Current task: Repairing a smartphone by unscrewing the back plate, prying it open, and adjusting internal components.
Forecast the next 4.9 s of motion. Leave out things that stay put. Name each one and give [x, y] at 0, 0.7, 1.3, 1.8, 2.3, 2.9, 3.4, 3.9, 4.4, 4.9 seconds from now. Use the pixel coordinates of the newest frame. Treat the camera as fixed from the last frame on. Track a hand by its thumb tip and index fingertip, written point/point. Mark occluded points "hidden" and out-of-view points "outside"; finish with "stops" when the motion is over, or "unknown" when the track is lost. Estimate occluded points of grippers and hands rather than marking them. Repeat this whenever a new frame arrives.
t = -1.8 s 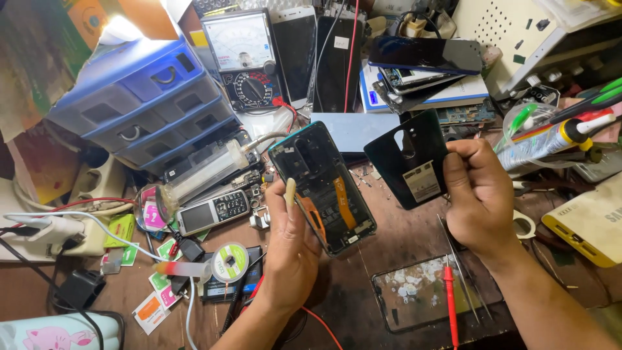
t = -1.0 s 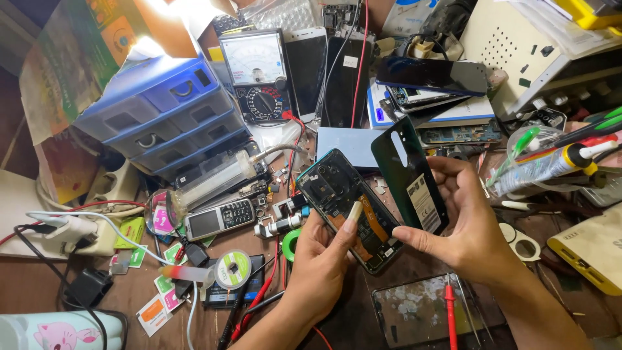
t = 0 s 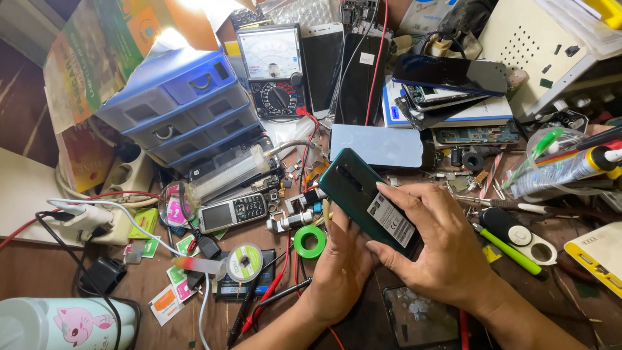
teal smartphone: [365, 204] [364, 206] [366, 209] [387, 210] [390, 217] [392, 215] [383, 214] [373, 216] [372, 213] [374, 210]
dark green phone back cover with white label: [370, 200] [366, 203] [368, 203] [387, 202] [390, 209] [392, 208] [384, 206] [375, 211] [374, 207] [377, 204]
left hand: [332, 223]/[354, 179] [359, 210]/[364, 188] [342, 208]/[347, 189] [342, 214]/[335, 203] [358, 221]/[356, 211] [323, 210]/[338, 206] [311, 204]/[329, 204] [299, 195]/[318, 198] [299, 194]/[316, 196] [303, 197]/[319, 199]
right hand: [373, 243]/[382, 184] [380, 259]/[377, 193] [419, 228]/[408, 213] [431, 217]/[423, 201] [432, 223]/[413, 211] [418, 230]/[428, 200] [447, 224]/[431, 212] [436, 220]/[439, 212] [439, 215]/[437, 207] [437, 224]/[438, 220]

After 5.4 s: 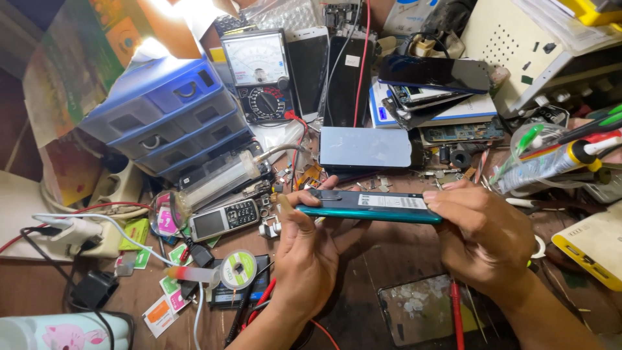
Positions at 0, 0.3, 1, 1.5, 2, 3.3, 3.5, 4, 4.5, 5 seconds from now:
teal smartphone: [369, 208] [374, 206] [366, 209] [367, 211] [346, 210] [375, 225] [376, 224] [376, 226] [375, 229] [378, 233]
dark green phone back cover with white label: [370, 201] [374, 199] [366, 202] [368, 206] [347, 208] hidden hidden hidden hidden hidden
left hand: [298, 210]/[314, 207] [302, 211]/[321, 209] [303, 216]/[320, 211] [304, 219]/[302, 183] [339, 212]/[349, 193] [336, 211]/[330, 204] [339, 210]/[331, 207] [341, 214]/[332, 215] [350, 218]/[332, 217] [346, 216]/[336, 215]
right hand: [444, 207]/[432, 208] [452, 204]/[436, 197] [429, 207]/[413, 204] [411, 222]/[408, 205] [405, 251]/[371, 224] [392, 237]/[397, 225] [395, 235]/[397, 225] [405, 235]/[400, 232] [407, 239]/[400, 235] [392, 249]/[399, 234]

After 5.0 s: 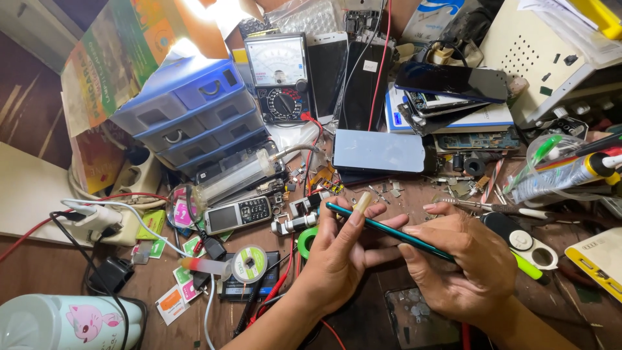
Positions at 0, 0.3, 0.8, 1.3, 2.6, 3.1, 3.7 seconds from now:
teal smartphone: [391, 231] [391, 230] [388, 224] [375, 219] [397, 268] [412, 275] [410, 274]
dark green phone back cover with white label: hidden hidden hidden hidden [397, 266] [414, 273] [411, 272]
left hand: [359, 214]/[349, 213] [356, 213]/[353, 202] [344, 205]/[345, 203] [334, 207]/[334, 187] [412, 295]/[414, 294] [407, 304]/[430, 315] [411, 301]/[424, 310]
right hand: [404, 247]/[413, 233] [404, 240]/[414, 230] [416, 243]/[418, 224] [410, 238]/[413, 221] [420, 229]/[417, 198] [422, 250]/[417, 228] [418, 240]/[388, 214]

